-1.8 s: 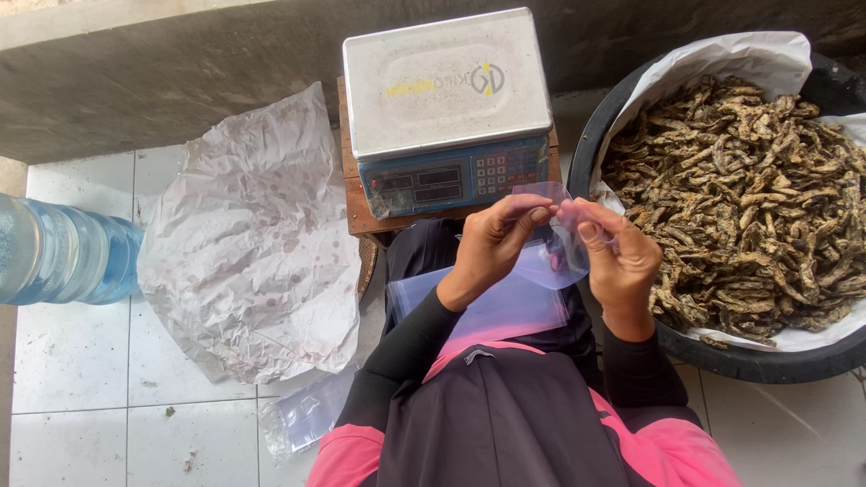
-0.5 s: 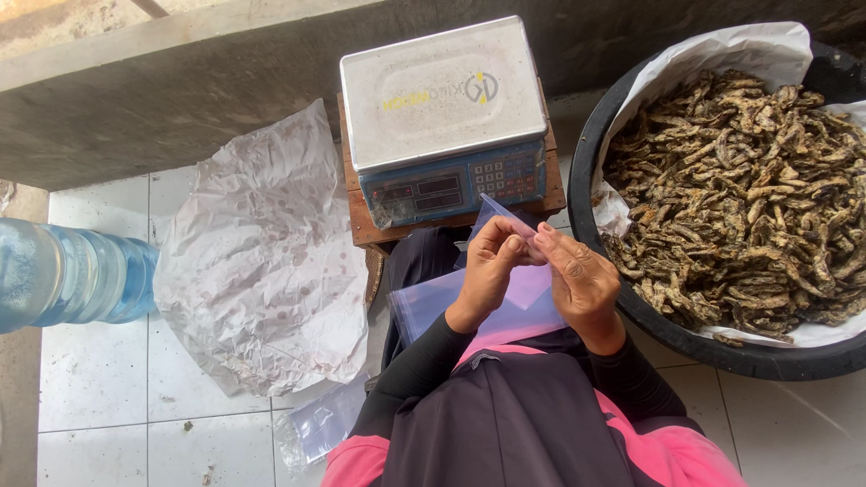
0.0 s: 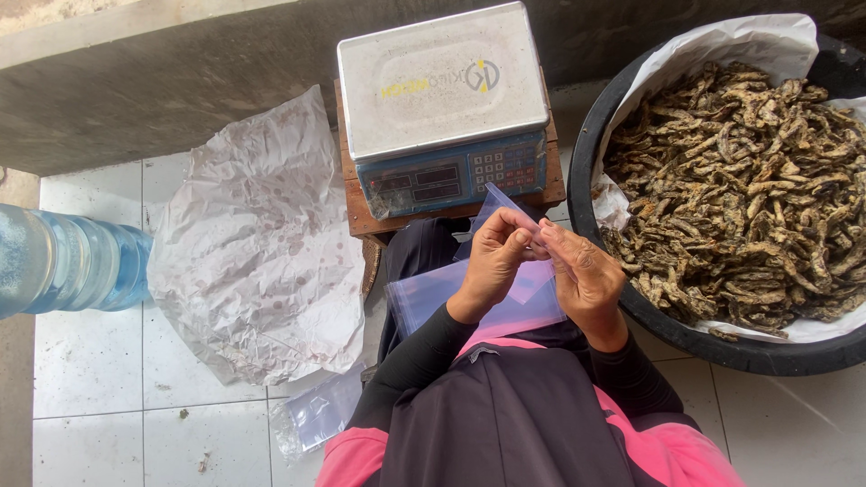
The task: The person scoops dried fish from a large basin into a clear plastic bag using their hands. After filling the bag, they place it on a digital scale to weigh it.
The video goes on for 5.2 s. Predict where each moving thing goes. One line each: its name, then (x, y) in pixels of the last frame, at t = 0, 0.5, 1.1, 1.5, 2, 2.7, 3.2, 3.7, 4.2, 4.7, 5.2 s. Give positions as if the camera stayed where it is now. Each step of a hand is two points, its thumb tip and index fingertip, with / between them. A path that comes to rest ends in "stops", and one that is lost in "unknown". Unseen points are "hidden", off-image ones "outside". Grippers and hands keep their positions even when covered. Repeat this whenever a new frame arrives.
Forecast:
clear plastic bag: (514, 233) (508, 229) (503, 227) (506, 226) (571, 212) (643, 203) (656, 222) (616, 246) (608, 215) (600, 216) (437, 191)
left hand: (522, 232)/(528, 229) (521, 226)/(525, 227) (522, 233)/(528, 231) (535, 230)/(533, 230) (625, 271)/(623, 259) (624, 324)/(631, 310) (616, 337)/(621, 325) (587, 201)/(567, 159) (581, 159)/(575, 141) (572, 162)/(585, 150) (364, 145)/(376, 121)
right hand: (544, 244)/(547, 229) (546, 246)/(545, 230) (547, 249)/(546, 235) (536, 277)/(550, 236) (626, 286)/(638, 263) (677, 228)/(662, 189) (687, 226)/(668, 174) (581, 241)/(606, 187) (584, 211)/(579, 189) (567, 230)/(572, 193) (521, 299)/(531, 270)

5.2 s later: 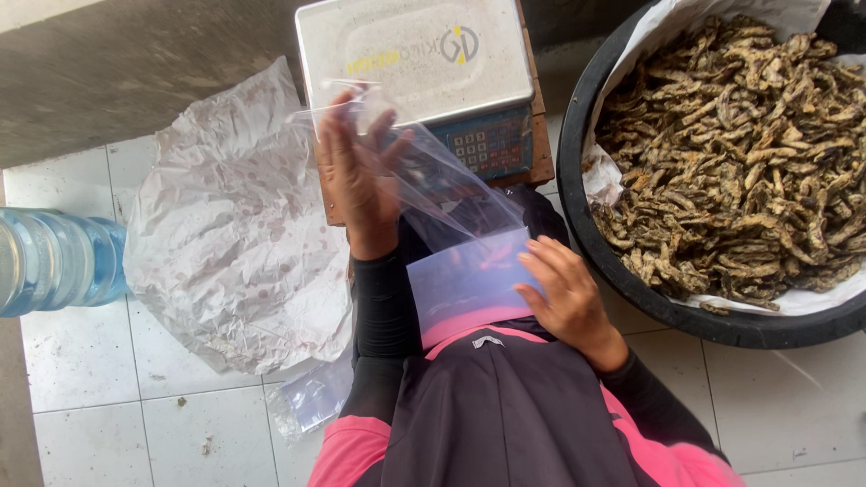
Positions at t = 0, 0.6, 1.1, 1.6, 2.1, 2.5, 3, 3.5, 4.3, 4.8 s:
clear plastic bag: (419, 176) (330, 243) (385, 200) (410, 198) (599, 166) (673, 153) (633, 166) (631, 158) (680, 198) (688, 229)
stack of clear plastic bags: (470, 281) (460, 302) (827, 345) (699, 355) (641, 330) stops
curved dried fish: hidden hidden hidden hidden hidden hidden hidden (818, 246) (706, 198) (670, 212)
left hand: (335, 129)/(348, 100) (227, 213)/(235, 190) (305, 153)/(344, 124) (336, 158)/(378, 136) (532, 95)/(575, 96) (606, 91)/(637, 108) (571, 108)/(577, 120) (563, 108)/(572, 120) (613, 134)/(608, 150) (642, 167)/(629, 182)
right hand: (513, 285)/(522, 255) (471, 286)/(472, 276) (853, 361)/outside (691, 344)/(695, 347) (668, 334)/(670, 346) (814, 318)/(843, 316) (731, 234)/(727, 224) (834, 273)/(853, 278) (732, 215)/(728, 194) (696, 248)/(689, 219)

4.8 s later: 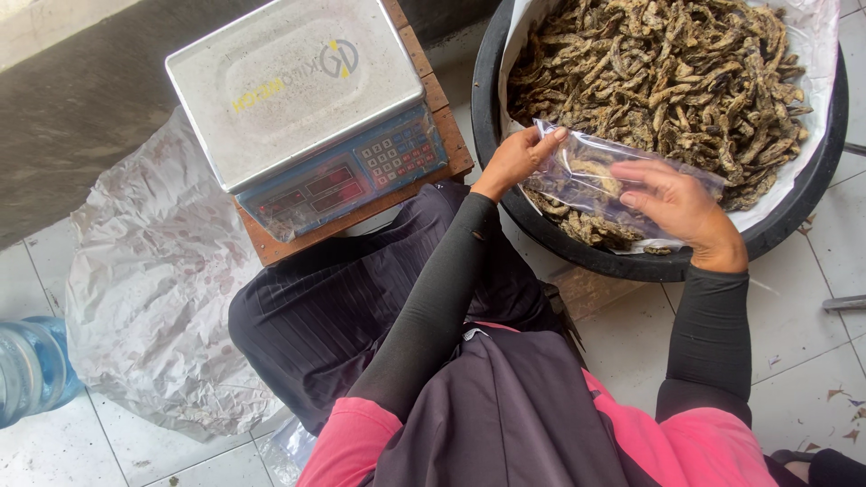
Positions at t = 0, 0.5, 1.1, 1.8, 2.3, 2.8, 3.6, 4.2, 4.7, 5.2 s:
clear plastic bag: (616, 183) (611, 182) (614, 134) (619, 136) (601, 129) (611, 130) (613, 147) (620, 144) (618, 145) (618, 164)
curved dried fish: (593, 173) (564, 194) (565, 148) (558, 150) (546, 146) (555, 147) (559, 162) (560, 162) (552, 160) (552, 174)
dried fish piece: hidden hidden hidden hidden hidden (784, 147) (716, 166) (633, 165) (593, 167) (577, 186)
left hand: (560, 133)/(555, 148) (549, 124)/(545, 143) (516, 97)/(535, 107) (510, 98)/(530, 102) (495, 93)/(514, 96) (505, 98)/(523, 103) (524, 115)/(541, 117) (533, 120)/(546, 112) (529, 120)/(546, 114) (541, 131)/(561, 131)
right hand: (624, 201)/(611, 175) (625, 215)/(610, 183) (687, 182)/(664, 146) (598, 176)/(610, 154) (596, 174)/(611, 156) (784, 168)/(801, 148) (678, 157)/(712, 144) (688, 166)/(709, 149) (649, 196)/(634, 163) (611, 203)/(604, 148)

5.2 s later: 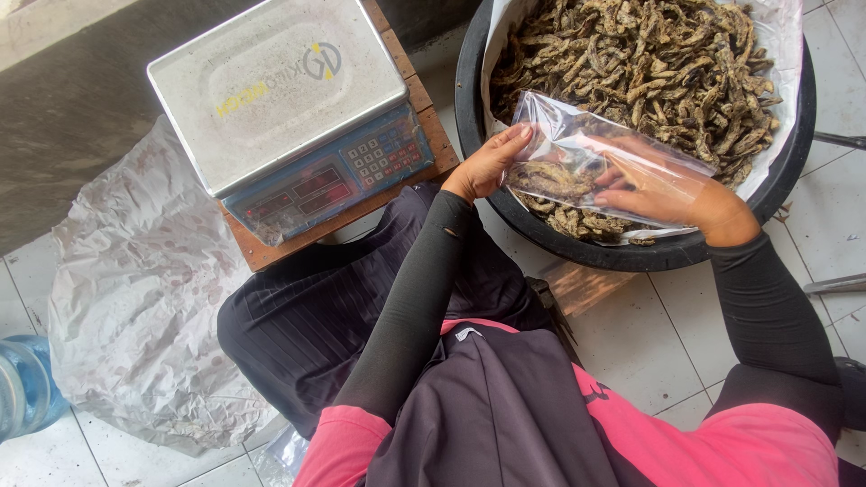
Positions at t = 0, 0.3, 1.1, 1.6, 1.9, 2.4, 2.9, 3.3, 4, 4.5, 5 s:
clear plastic bag: (605, 160) (608, 156) (567, 71) (549, 46) (550, 56) (520, 43) (536, 51) (595, 113) (607, 159) (593, 143) (520, 47)
curved dried fish: (541, 172) (544, 171) (515, 117) (506, 114) (509, 113) (483, 97) (493, 106) hidden hidden hidden hidden
dried fish piece: (566, 183) (557, 181) (533, 116) (520, 107) (525, 108) (498, 91) (510, 102) hidden hidden hidden hidden
dried fish piece: hidden hidden hidden hidden hidden hidden hidden (801, 128) (619, 186) (556, 156) (491, 101)
left hand: (528, 129)/(548, 128) (522, 123)/(547, 127) (460, 88)/(488, 72) (451, 95)/(477, 75) (451, 89)/(478, 73) (419, 79)/(443, 59) (435, 87)/(462, 71) (490, 101)/(518, 97) (516, 134)/(540, 127) (504, 123)/(526, 114) (440, 102)/(465, 81)
right hand: (599, 198)/(591, 144) (597, 188)/(589, 176) (857, 60)/(841, 43) (608, 110)/(631, 89) (562, 67)/(584, 33) (572, 61)/(554, 31) (619, 100)/(625, 85) (837, 147)/(863, 135) (644, 190)/(638, 154) (652, 169)/(612, 141) (683, 55)/(685, 38)

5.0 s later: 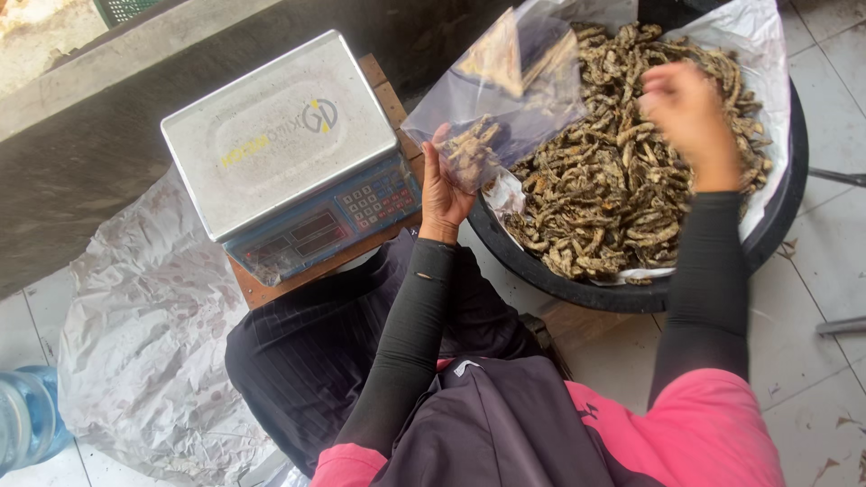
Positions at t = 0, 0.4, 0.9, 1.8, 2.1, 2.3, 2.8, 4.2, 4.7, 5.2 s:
clear plastic bag: (498, 95) (483, 74) (491, 74) (545, 109) (576, 162) (577, 179) (578, 191) (537, 104) (563, 143) (575, 178)
dried fish piece: (472, 142) (460, 129) (461, 121) hidden hidden hidden hidden hidden hidden hidden
dried fish piece: hidden hidden hidden (686, 93) (660, 154) (591, 178) (533, 189) (477, 118) hidden hidden
dried fish piece: hidden hidden hidden hidden hidden hidden hidden hidden (704, 135) (589, 182)
left hand: (424, 144)/(449, 124) (414, 133)/(437, 118) (410, 128)/(431, 115) (463, 131)/(477, 123) (501, 153)/(516, 149) (505, 161)/(518, 157) (505, 173)/(518, 168) (451, 134)/(474, 121) (481, 145)/(491, 141) (503, 162)/(515, 156)
right hand: (649, 101)/(650, 86) (525, 114)/(522, 90) (547, 114)/(556, 104) (707, 110)/(716, 101) (686, 164)/(698, 148) (626, 191)/(617, 169) (592, 213)/(574, 174) (614, 161)/(617, 148) (733, 153)/(749, 143) (629, 190)/(622, 180)

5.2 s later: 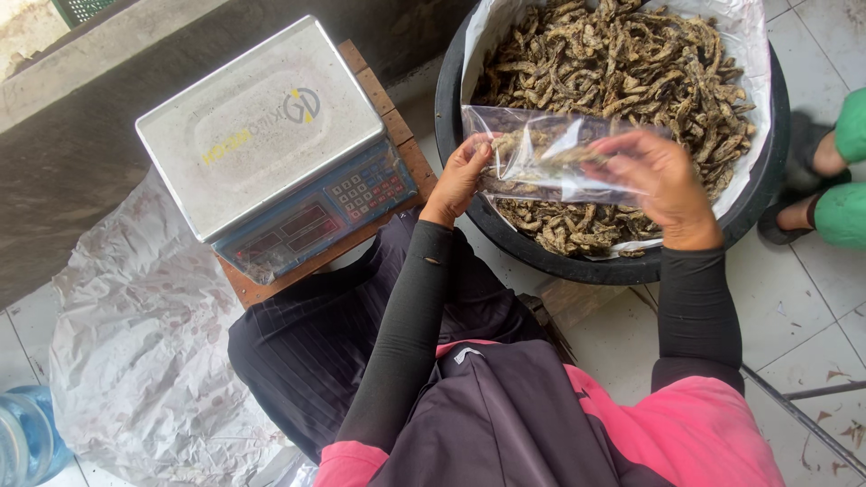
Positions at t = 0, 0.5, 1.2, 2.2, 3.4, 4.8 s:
clear plastic bag: (562, 156) (548, 148) (515, 86) (519, 79) (537, 86) (551, 126)
dried fish piece: (575, 158) (543, 150) hidden hidden hidden hidden
left hand: (487, 146)/(499, 139) (484, 149)/(493, 138) (446, 127)/(457, 119) (449, 124)/(454, 114) (463, 123)/(468, 110) (484, 140)/(486, 127)
right hand: (615, 163)/(608, 154) (567, 160)/(563, 144) (715, 40)/(694, 35) (609, 137)/(611, 132) (620, 113)/(631, 65) (732, 115)/(735, 113)

